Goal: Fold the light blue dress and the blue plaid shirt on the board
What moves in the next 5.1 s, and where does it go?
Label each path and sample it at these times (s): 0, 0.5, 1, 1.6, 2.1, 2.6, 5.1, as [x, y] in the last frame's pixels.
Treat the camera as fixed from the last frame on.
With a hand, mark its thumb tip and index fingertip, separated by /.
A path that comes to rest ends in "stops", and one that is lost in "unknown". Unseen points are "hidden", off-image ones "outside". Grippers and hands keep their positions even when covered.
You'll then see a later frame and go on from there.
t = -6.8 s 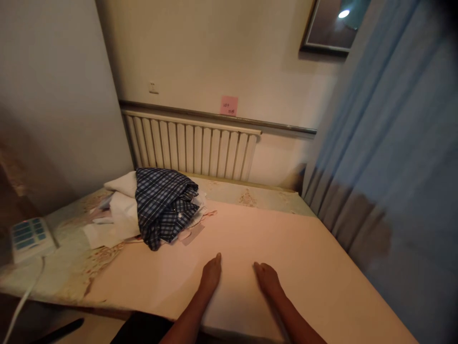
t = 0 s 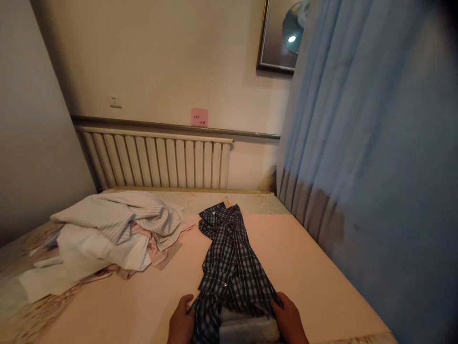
blue plaid shirt: [230, 263] [231, 283] [231, 279] [228, 280] [228, 268] [229, 254] [218, 285]
left hand: [190, 309]/[193, 298] [194, 296]/[199, 305] [194, 306]/[196, 297] [196, 291]/[197, 296] unknown
right hand: [271, 301]/[269, 304] [270, 292]/[272, 304] [272, 307]/[277, 313] [272, 279]/[269, 282] [266, 269]/[265, 273] [264, 268]/[263, 272] [260, 303]/[261, 316]

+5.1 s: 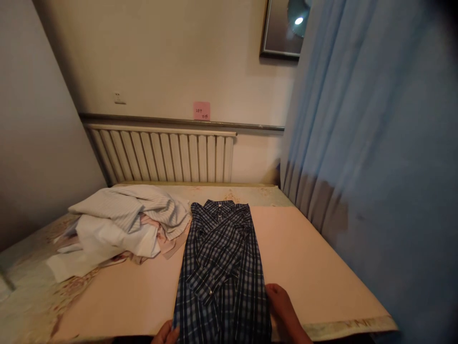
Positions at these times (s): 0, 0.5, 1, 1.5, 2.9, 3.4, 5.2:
right hand: [262, 286]/[263, 298] [279, 313]/[274, 315] [276, 280]/[272, 271] [265, 278]/[262, 267] [258, 286]/[251, 286] [257, 288]/[250, 280] [255, 288]/[249, 280]

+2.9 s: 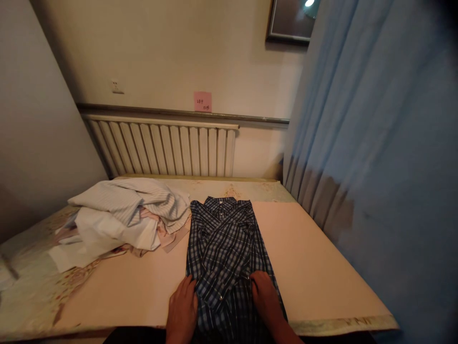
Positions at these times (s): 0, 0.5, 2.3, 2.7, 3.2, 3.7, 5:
blue plaid shirt: [228, 266] [227, 265] [222, 267] stops
left hand: [192, 294]/[196, 282] [207, 285]/[214, 284] [158, 281]/[160, 279] [157, 280]/[151, 285] [182, 291]/[181, 286] [179, 296]/[178, 296] [157, 297]/[162, 298]
right hand: [257, 281]/[250, 281] [256, 283]/[250, 276] [255, 284]/[248, 275] [254, 284]/[248, 276] [255, 284]/[248, 276] [255, 283]/[248, 276] [248, 275]/[243, 267]

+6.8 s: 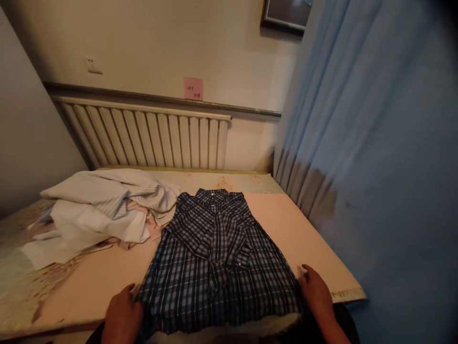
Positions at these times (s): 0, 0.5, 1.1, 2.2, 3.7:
left hand: [133, 300]/[136, 284] [186, 265]/[191, 247] [188, 255]/[192, 244] [183, 257]/[186, 243] [181, 256]/[184, 246]
right hand: [303, 274]/[300, 265] [253, 246]/[251, 244] [259, 252]/[262, 257] [244, 271]/[241, 276] [252, 256]/[250, 259]

